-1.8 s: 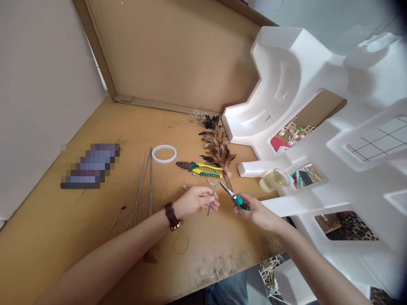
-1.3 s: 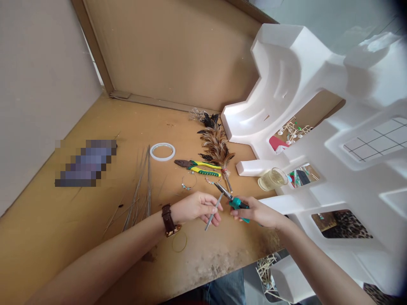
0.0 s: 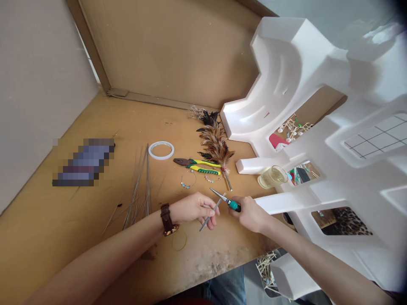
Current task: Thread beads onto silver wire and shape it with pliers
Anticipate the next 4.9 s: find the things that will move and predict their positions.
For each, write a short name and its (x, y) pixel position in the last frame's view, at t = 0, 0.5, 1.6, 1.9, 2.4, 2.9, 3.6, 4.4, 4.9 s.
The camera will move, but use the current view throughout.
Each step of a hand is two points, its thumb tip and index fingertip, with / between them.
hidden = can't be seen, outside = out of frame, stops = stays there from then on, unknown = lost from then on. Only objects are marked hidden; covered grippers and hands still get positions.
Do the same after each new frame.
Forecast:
teal needle-nose pliers: (232, 204) (229, 205) (217, 213) (210, 213) (197, 213) (172, 222) stops
short silver wire piece: (212, 213) (210, 214) (203, 189) (201, 183) (186, 165) (171, 153) (171, 157) (201, 179) hidden
left hand: (220, 214)/(218, 217) (218, 214)/(217, 216) (209, 188)/(210, 188) (206, 181)/(207, 182) (191, 164)/(194, 163) (172, 151)/(176, 148) (175, 154)/(178, 155) (204, 182)/(204, 185) (205, 187)/(207, 187)
right hand: (230, 210)/(233, 213) (230, 210)/(231, 212) (218, 216)/(222, 211) (209, 218)/(211, 206) (193, 223)/(194, 207) (182, 199)/(181, 196) (195, 181)/(194, 183) (198, 187)/(198, 190) (199, 190)/(196, 192)

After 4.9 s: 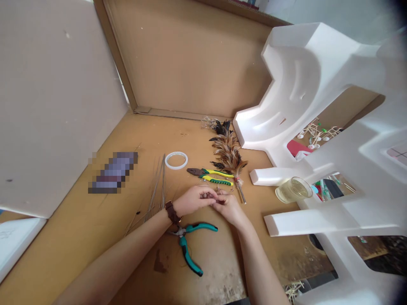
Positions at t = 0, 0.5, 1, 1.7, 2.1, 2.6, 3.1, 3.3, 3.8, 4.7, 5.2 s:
short silver wire piece: hidden hidden hidden hidden (210, 191) (210, 192) (211, 191) (210, 191) (206, 185) (221, 188) (223, 185)
left hand: (216, 200)/(218, 200) (217, 206)/(220, 206) (217, 207)/(222, 210) (215, 216)/(216, 217) (215, 193)/(211, 197) (214, 190)/(210, 195) (214, 191)/(211, 196) (214, 190)/(210, 196) (208, 184)/(203, 190) (219, 183)/(221, 184) (217, 183)/(221, 182)
right hand: (211, 202)/(208, 205) (215, 206)/(208, 204) (216, 207)/(208, 192) (207, 219)/(203, 207) (212, 199)/(211, 200) (213, 194)/(210, 200) (212, 196)/(209, 201) (212, 196)/(209, 200) (216, 192)/(214, 196) (223, 191)/(219, 196) (227, 192)/(225, 188)

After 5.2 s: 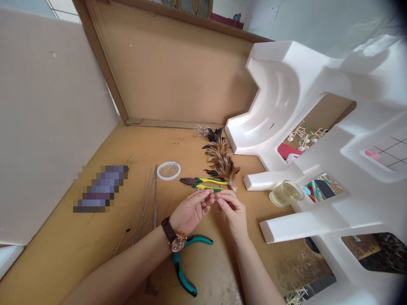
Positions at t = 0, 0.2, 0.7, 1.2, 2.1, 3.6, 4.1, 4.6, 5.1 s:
teal needle-nose pliers: (179, 257) (179, 257) (179, 257) (179, 257) (179, 257) (179, 257) (179, 257) (171, 255) (192, 260)
short silver wire piece: (214, 194) (214, 196) (219, 198) (217, 201) (216, 204) (208, 198) (211, 201) (211, 206) (205, 218)
left hand: (209, 193)/(212, 191) (209, 195)/(212, 192) (205, 192)/(210, 190) (208, 193)/(213, 192) (214, 199)/(219, 203) (205, 198)/(205, 202) (211, 200)/(211, 202) (210, 205)/(208, 206) (206, 209)/(200, 210)
right hand: (219, 201)/(217, 197) (219, 202)/(217, 199) (227, 199)/(226, 200) (231, 201)/(227, 201) (223, 204)/(221, 207) (213, 203)/(208, 200) (214, 204)/(211, 205) (177, 290)/(187, 236) (206, 276)/(202, 254)

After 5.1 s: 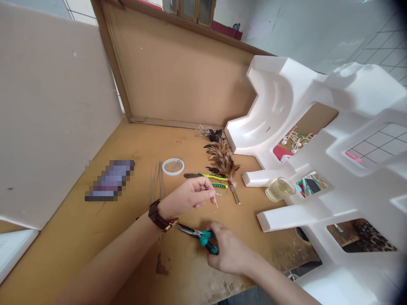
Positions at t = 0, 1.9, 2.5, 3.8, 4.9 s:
teal needle-nose pliers: (203, 236) hidden (268, 215) (252, 215) (246, 216)
short silver wire piece: (216, 201) (226, 209) (217, 205) (219, 210) (220, 200)
left hand: (216, 193)/(211, 195) (225, 208)/(221, 207) (222, 196)/(215, 201) (224, 200)/(218, 205) (221, 197)/(217, 202)

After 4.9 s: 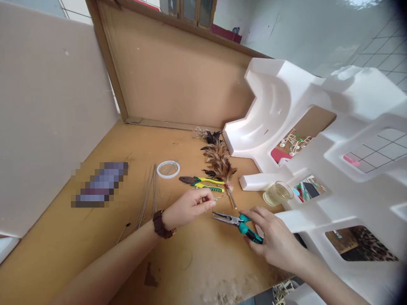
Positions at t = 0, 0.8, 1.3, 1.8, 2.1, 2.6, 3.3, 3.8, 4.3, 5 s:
teal needle-nose pliers: (241, 223) (220, 235) stops
short silver wire piece: (214, 207) (211, 208) (215, 211) (227, 200) (228, 199) (229, 201) hidden hidden hidden hidden
beaded wire hoop: hidden hidden hidden (193, 203) (193, 203) (192, 208) (207, 225) (216, 209) (216, 209) (220, 210)
left hand: (215, 203)/(210, 209) (211, 208)/(207, 212) (216, 213)/(213, 217) (186, 189)/(185, 192) (189, 194)/(189, 194) (190, 199)/(192, 200) (212, 207)/(212, 206) unknown
right hand: (250, 235)/(241, 215) (231, 208)/(224, 205) (219, 210)/(216, 212) (229, 202)/(231, 204) (229, 202)/(232, 204) (231, 204)/(234, 207) (227, 222)/(227, 224) (230, 208)/(233, 210) (233, 215)/(236, 215) (234, 221)/(234, 222)

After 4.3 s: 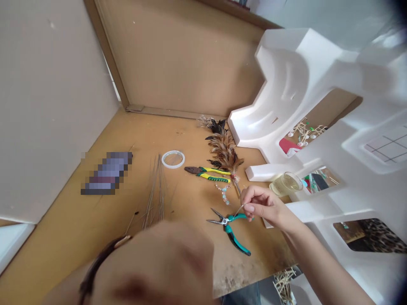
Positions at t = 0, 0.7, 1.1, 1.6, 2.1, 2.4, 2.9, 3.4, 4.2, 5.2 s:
beaded wire hoop: (227, 201) (233, 202) (231, 204) (241, 211) (237, 217) (239, 216) (237, 221) (238, 222) (230, 215) (236, 212)
right hand: (246, 207)/(248, 207) (248, 214)/(247, 215) (247, 210)/(247, 211) (254, 211)/(254, 211) (247, 210)/(246, 211) (253, 195)/(255, 199) (251, 195)/(249, 200) (244, 195)/(245, 201) (236, 222)/(231, 214) (239, 202)/(236, 204)

